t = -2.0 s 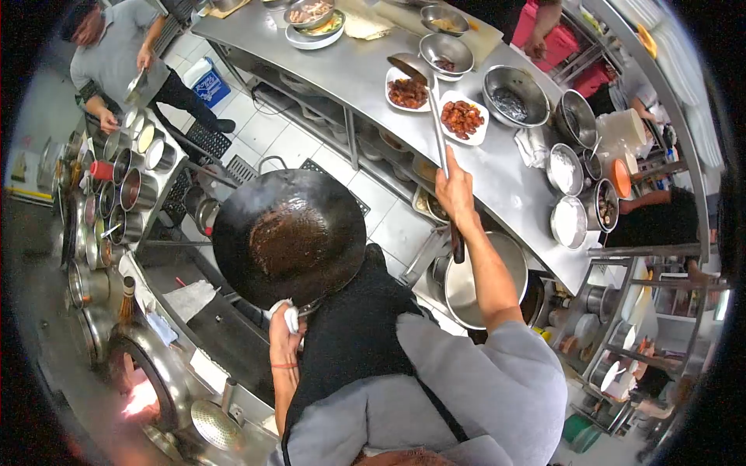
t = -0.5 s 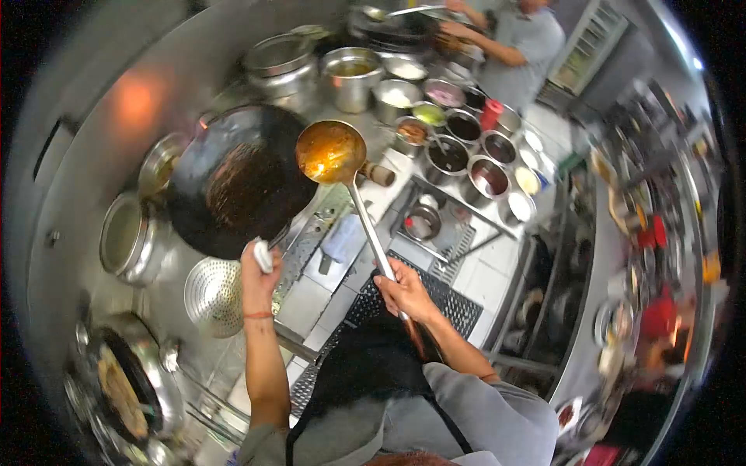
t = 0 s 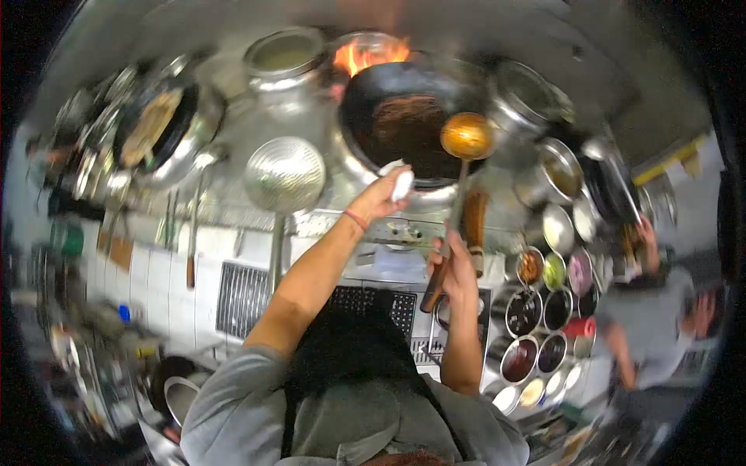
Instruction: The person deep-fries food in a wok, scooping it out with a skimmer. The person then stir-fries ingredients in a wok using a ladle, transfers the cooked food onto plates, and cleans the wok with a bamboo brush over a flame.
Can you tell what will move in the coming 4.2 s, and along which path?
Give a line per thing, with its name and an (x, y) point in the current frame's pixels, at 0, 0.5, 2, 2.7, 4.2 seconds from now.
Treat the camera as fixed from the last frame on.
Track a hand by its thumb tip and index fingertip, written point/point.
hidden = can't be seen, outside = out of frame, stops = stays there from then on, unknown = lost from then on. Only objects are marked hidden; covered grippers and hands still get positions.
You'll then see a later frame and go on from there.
black wok: (408, 122) (375, 124) (406, 122) stops
steel ladle with wooden handle: (457, 204) (391, 119) (455, 137) (290, 68) (399, 155)
bamboo wok brush: (474, 224) (474, 224) (474, 224) hidden (493, 224)
white cloth: (399, 181) (321, 254) stops
left hand: (401, 169)/(406, 178) (332, 263)/(315, 245) (431, 180)/(421, 183) (271, 267)/(270, 257) (385, 165)/(403, 173)
right hand: (453, 235)/(446, 233) (399, 163)/(402, 169) (476, 184)/(476, 175) (294, 61)/(296, 65) (498, 249)/(494, 243)

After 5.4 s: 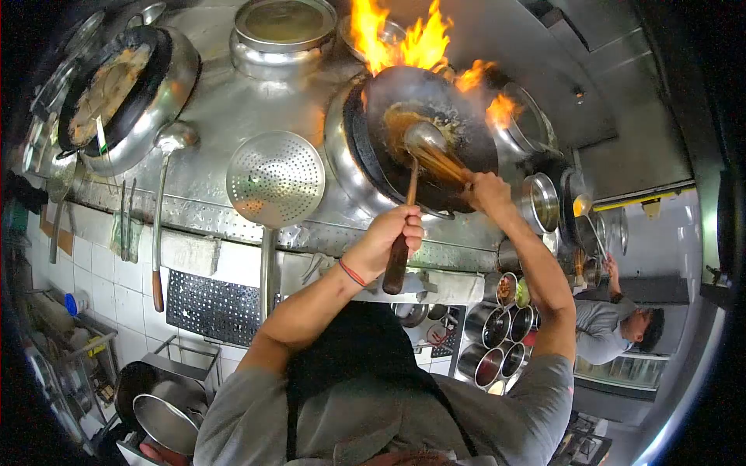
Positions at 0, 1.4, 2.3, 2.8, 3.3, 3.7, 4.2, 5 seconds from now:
steel ladle with wooden handle: (413, 190) (408, 197) (478, 250) (474, 272) stops
bamboo wok brush: (449, 169) (448, 181) (527, 246) (417, 118) (409, 147) (428, 132) (416, 152) (430, 168)
left hand: (416, 208)/(417, 215) (409, 218)/(417, 203) (460, 282)/(459, 270) (456, 293)/(453, 277) (415, 295)/(413, 278) (408, 292)/(411, 272) (405, 291)/(409, 274) (279, 298)/(263, 275)
right hand: (481, 180)/(477, 173) (474, 203)/(479, 176) (525, 274)/(519, 267) (422, 146)/(426, 142) (425, 168)/(428, 159) (435, 153)/(440, 142) (429, 179)/(433, 165) (453, 192)/(452, 175)

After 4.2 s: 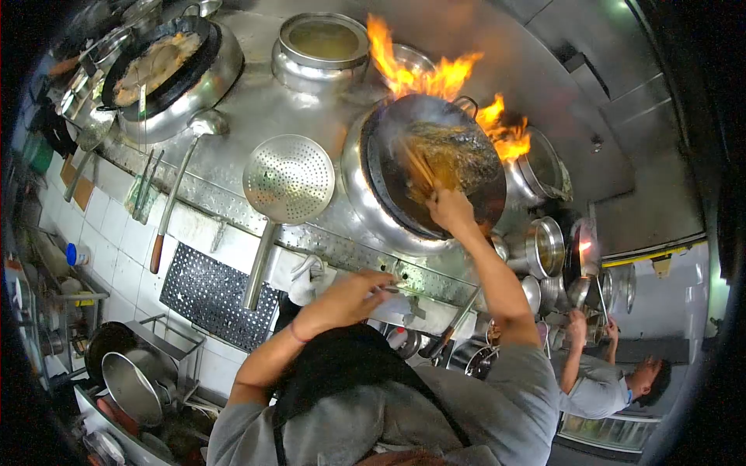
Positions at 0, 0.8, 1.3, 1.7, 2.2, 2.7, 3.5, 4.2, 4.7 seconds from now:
black wok: (441, 164) (441, 164) (441, 164) (441, 164) (440, 170) (433, 175) (436, 137) (436, 169) (444, 163)
bamboo wok brush: (423, 175) (435, 192) (423, 190) (479, 225) (469, 276) (454, 286) (454, 282) (500, 290) (409, 171)
left hand: (385, 300)/(393, 284) (266, 287)/(257, 262) (260, 293)/(253, 268) (406, 259)/(412, 250) (437, 249)/(430, 245) (433, 250)/(419, 239) (438, 220)/(409, 229) (438, 252)/(422, 251) (441, 243)/(438, 242)
right hand: (432, 202)/(438, 190) (453, 218)/(456, 203) (440, 221)/(442, 197) (506, 243)/(506, 238) (457, 296)/(470, 290) (441, 301)/(462, 296) (441, 300)/(462, 294) (502, 307)/(493, 305) (440, 211)/(441, 187)

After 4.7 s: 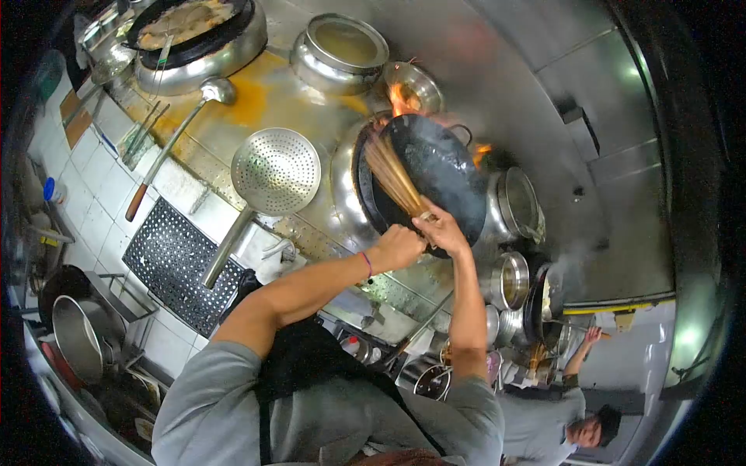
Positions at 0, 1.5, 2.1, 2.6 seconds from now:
bamboo wok brush: (396, 178) (440, 185) (457, 178) (426, 188)
left hand: (413, 251)/(410, 251) (425, 250)/(413, 251) stops
right hand: (418, 221)/(423, 200) (440, 208)/(443, 201) (442, 191)/(452, 192) (428, 211)/(435, 202)

